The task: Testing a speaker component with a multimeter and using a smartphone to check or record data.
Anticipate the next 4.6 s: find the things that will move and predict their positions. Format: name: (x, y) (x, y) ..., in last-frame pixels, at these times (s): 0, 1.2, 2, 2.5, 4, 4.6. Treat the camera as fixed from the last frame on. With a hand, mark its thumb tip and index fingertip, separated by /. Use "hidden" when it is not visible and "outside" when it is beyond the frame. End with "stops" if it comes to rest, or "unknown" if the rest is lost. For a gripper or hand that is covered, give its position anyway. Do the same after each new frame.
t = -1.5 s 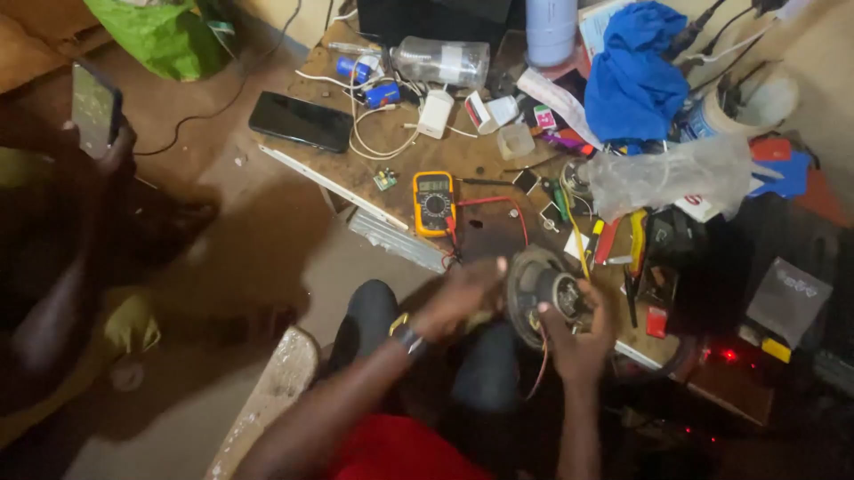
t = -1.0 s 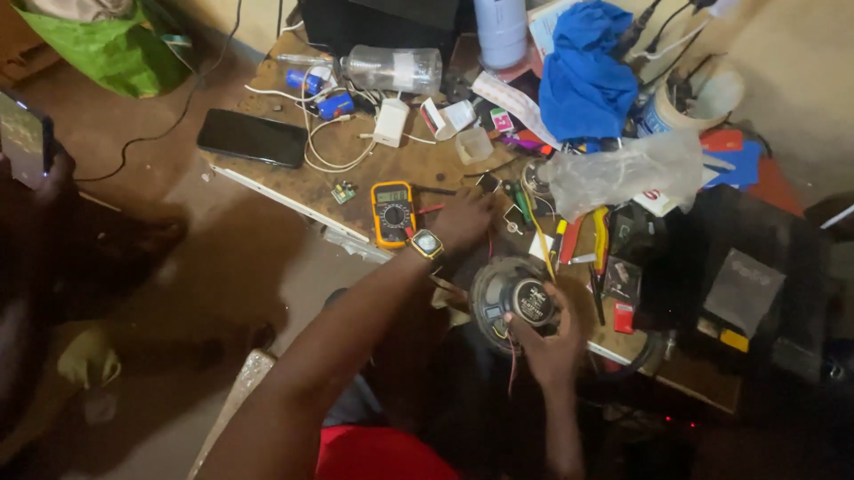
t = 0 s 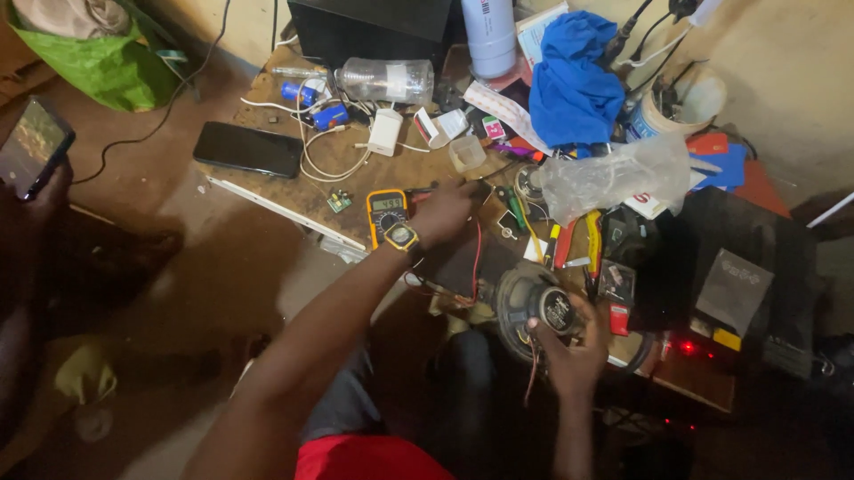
round black speaker: (540, 311) (469, 259) (462, 254) stops
red multimeter probe: (424, 195) (377, 252) (413, 265) (433, 266) (481, 295) (505, 305)
black multimeter probe: hidden hidden hidden hidden (505, 315) (525, 316)
left hand: (468, 217)/(480, 200) (386, 241)/(394, 246) (419, 261)/(429, 261) (433, 254)/(443, 258) (495, 348)/(497, 351) (488, 315)/(489, 317)
right hand: (535, 322)/(569, 299) (463, 279)/(495, 238) (510, 259)/(510, 245) (514, 264)/(517, 262) (520, 305)/(520, 285) (521, 316)/(525, 303)

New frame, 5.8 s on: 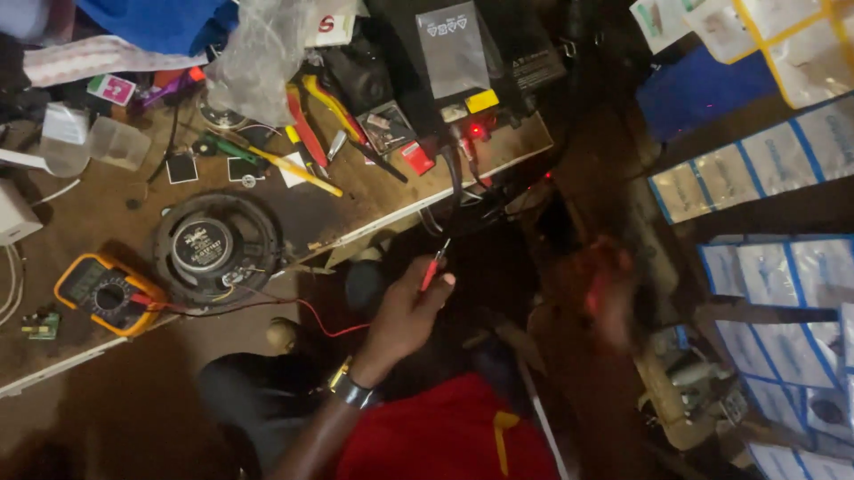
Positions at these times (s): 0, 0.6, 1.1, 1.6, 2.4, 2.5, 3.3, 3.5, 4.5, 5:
red multimeter probe: (430, 275) (380, 285) (317, 314) (235, 352) (233, 360) (237, 363) (174, 402) (188, 398) (275, 387) (309, 347)
black multimeter probe: (442, 257) (398, 275) (337, 299) (366, 279) (344, 250) (352, 263) hidden hidden (287, 412) (312, 383)
left hand: (452, 278)/(449, 267) (398, 291)/(410, 288) (340, 314)/(357, 320) (258, 342)/(279, 320) (244, 376)/(249, 353) (249, 380)/(253, 359) (168, 397)/(167, 400) (200, 394)/(193, 399) (287, 393)/(304, 418) (286, 364)/(315, 382)
right hand: (584, 254)/(587, 247) (639, 235)/(637, 224) (349, 321)/(329, 311) (345, 274)/(340, 252) (340, 260)/(330, 241) (341, 273)/(332, 253) (350, 406)/(359, 411) outside (307, 401)/(290, 378) (337, 357)/(309, 333)

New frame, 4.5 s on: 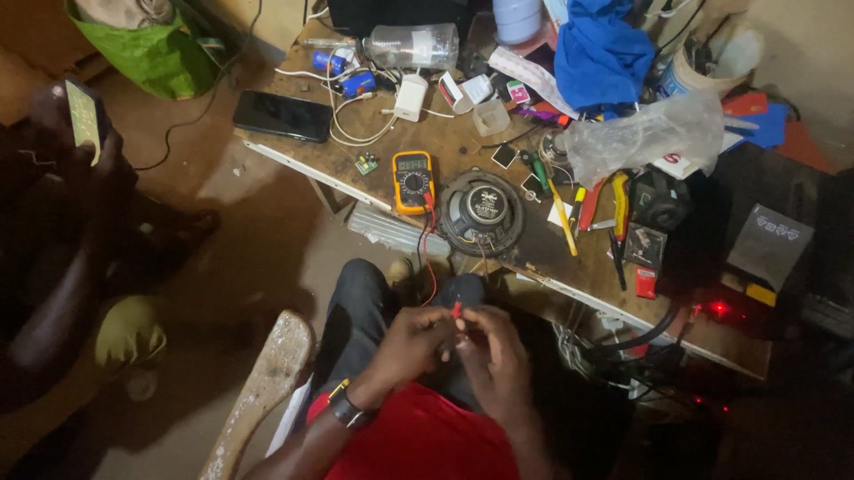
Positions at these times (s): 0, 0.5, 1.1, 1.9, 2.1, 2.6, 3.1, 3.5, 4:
red multimeter probe: (458, 312) (477, 313) (683, 329) (515, 240) stops
black multimeter probe: (448, 333) (458, 336) (415, 250) (433, 237) (433, 231) (442, 230) (441, 231) (443, 236) (447, 237)
left hand: (461, 323)/(456, 347) (461, 308)/(461, 337) (417, 263)/(418, 264) (455, 237)/(464, 231) (455, 237)/(453, 226) (461, 231)/(462, 225) (463, 232)/(462, 227) (466, 234)/(464, 229) (468, 237)/(468, 231)
right hand: (466, 340)/(467, 317) (488, 338)/(485, 306) (660, 334)/(683, 312) (522, 233)/(515, 232) (506, 239)/(505, 236) stops

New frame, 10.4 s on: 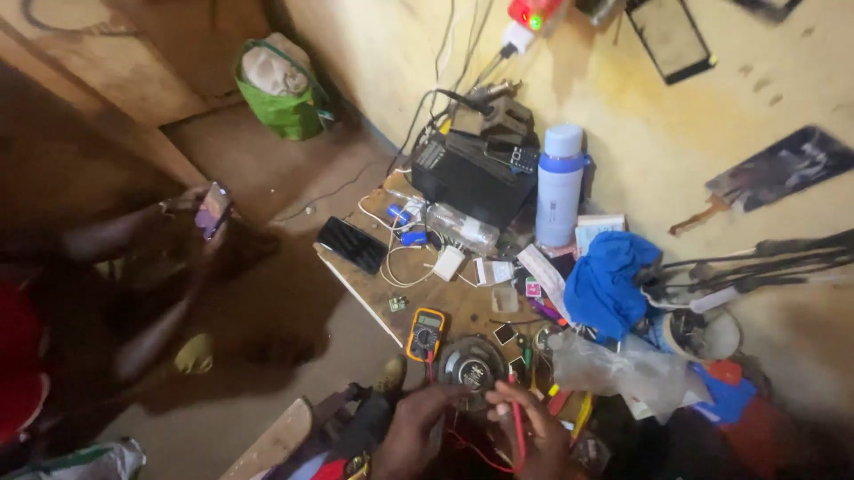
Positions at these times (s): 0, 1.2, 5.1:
red multimeter probe: (518, 416) (527, 362) (513, 391)
left hand: (456, 406)/(471, 393) (442, 379)/(452, 327) (411, 345)/(426, 351)
right hand: (501, 410)/(499, 387) (502, 374)/(508, 335) (491, 393)/(487, 368)

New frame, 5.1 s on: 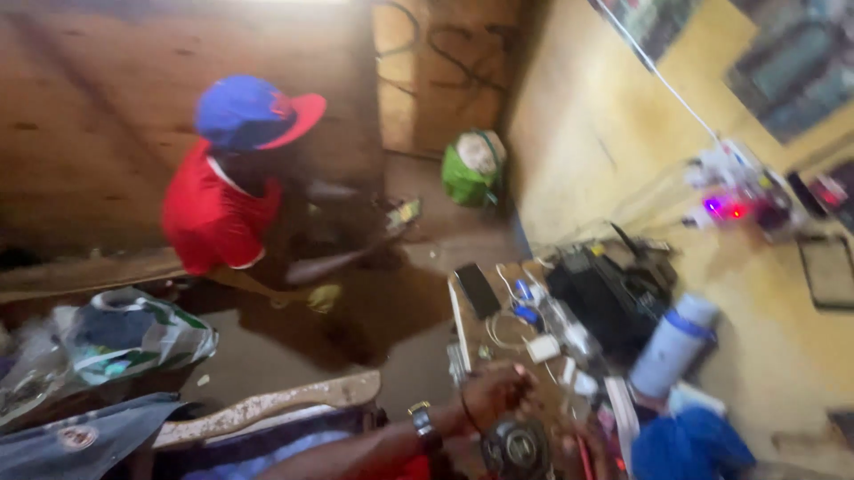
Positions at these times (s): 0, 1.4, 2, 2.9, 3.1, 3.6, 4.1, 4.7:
red multimeter probe: (586, 457) (569, 444) (574, 416) outside outside outside outside (541, 454)
black multimeter probe: hidden (541, 416) (530, 369) (536, 387) (518, 399) (495, 430) (474, 446) (477, 440)
left hand: (525, 375)/(532, 386) (560, 442)/(561, 430) (548, 390)/(550, 384) (549, 398)/(551, 399) (531, 413)/(532, 415) (506, 437)/(510, 434) (486, 450)/(491, 449) (485, 447)/(491, 446)
right hand: (568, 446)/(571, 429) (562, 438)/(550, 444) (561, 399)/(550, 403) outside outside/(567, 479) (520, 475)/(526, 472) outside (545, 438)/(549, 424)

